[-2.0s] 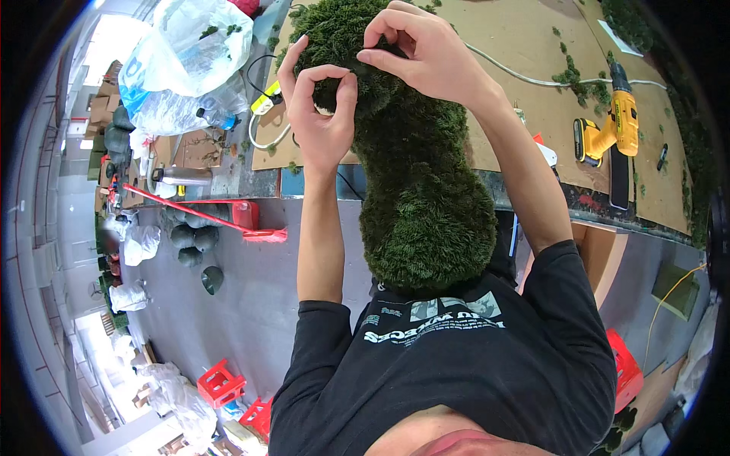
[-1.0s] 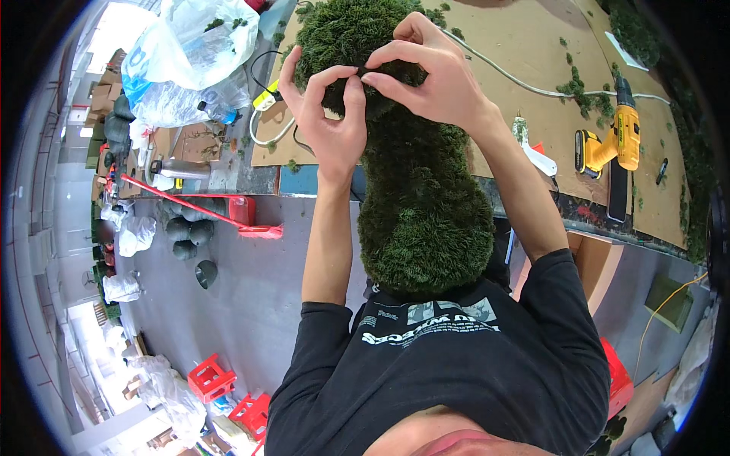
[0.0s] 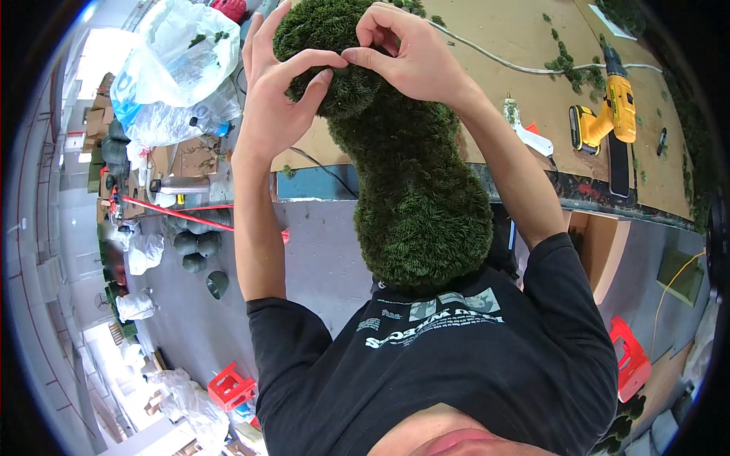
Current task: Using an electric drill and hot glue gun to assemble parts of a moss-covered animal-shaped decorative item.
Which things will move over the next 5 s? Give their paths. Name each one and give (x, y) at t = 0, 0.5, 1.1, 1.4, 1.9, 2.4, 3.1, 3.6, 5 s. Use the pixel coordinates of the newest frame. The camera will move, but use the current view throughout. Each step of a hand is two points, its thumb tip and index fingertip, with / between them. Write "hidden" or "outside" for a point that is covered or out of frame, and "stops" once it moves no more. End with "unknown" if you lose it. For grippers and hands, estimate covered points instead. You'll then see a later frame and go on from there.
moss-covered animal figure: (401, 146) (398, 147) (400, 134) (398, 134) (374, 146) (363, 150) (362, 152) (363, 152) (359, 144)
yellow cordless drill: (614, 108) (614, 108) (614, 108) (619, 106) (398, 159) (286, 170) (315, 154) (328, 141) (329, 133)
left hand: (320, 72)/(329, 52) (317, 71)/(333, 54) (310, 74)/(331, 55) (320, 67)/(341, 49) (323, 63)/(340, 45) (325, 75)/(342, 48) (328, 76)/(344, 49) (326, 76)/(344, 50) (328, 62)/(346, 42)
right hand: (350, 51)/(368, 41) (357, 48)/(362, 38) (589, 148)/(607, 145) (597, 95)/(602, 91) (543, 134)/(535, 99) (488, 142)/(472, 91) (487, 140)/(464, 78) (488, 134)/(467, 81) (472, 149)/(477, 85)

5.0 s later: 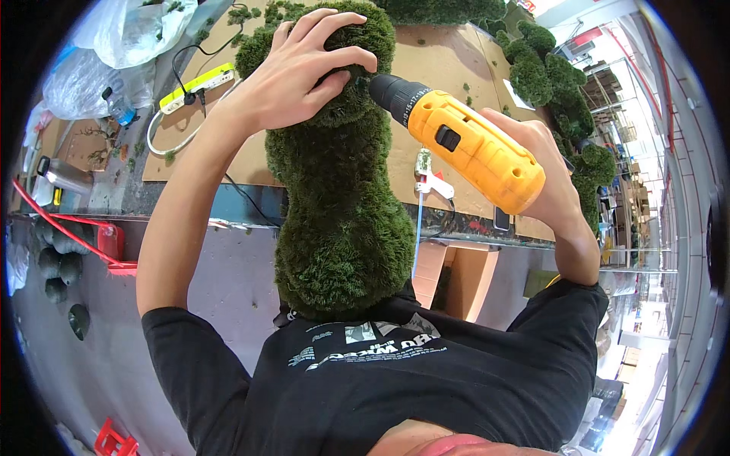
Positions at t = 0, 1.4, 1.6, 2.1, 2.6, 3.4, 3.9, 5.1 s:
moss-covered animal figure: (332, 160) (340, 159) (346, 159) (371, 155) (372, 149) (370, 116) (354, 151) (348, 154)
yellow cordless drill: (462, 139) (447, 121) (515, 169) (512, 159) stops
white hot glue gun: (428, 179) (428, 179) (428, 179) (428, 179) (428, 179) (431, 167) (420, 141) (385, 132)
left hand: (339, 70)/(368, 62) (334, 67)/(370, 55) (334, 66)/(369, 57) (323, 70)/(361, 61) (319, 69)/(354, 60) (324, 75)/(360, 63) (329, 70)/(365, 60) (330, 70)/(367, 59)
right hand: (463, 182)/(479, 139) (467, 158)/(463, 121) (503, 194)/(508, 158) (494, 155)/(492, 163) (483, 180)/(498, 171) (444, 183)/(441, 165) (397, 166)/(397, 148) (378, 153)/(384, 140)

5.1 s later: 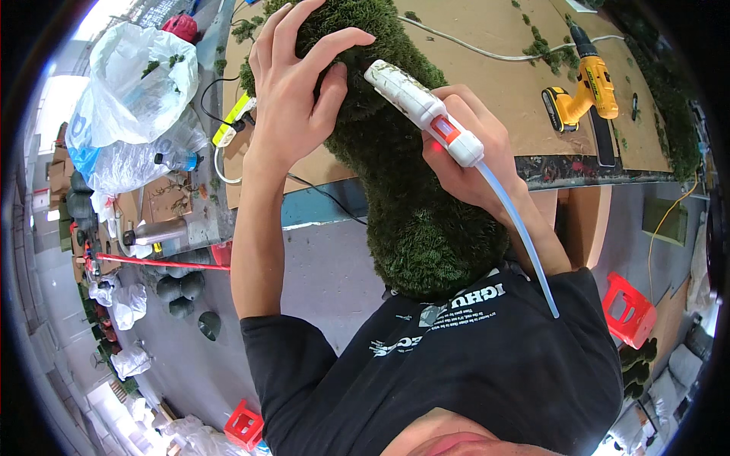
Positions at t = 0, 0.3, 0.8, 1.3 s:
right hand: (431, 131)/(431, 116) (429, 130)/(434, 116) (426, 141)/(437, 121) (429, 143)/(443, 125)

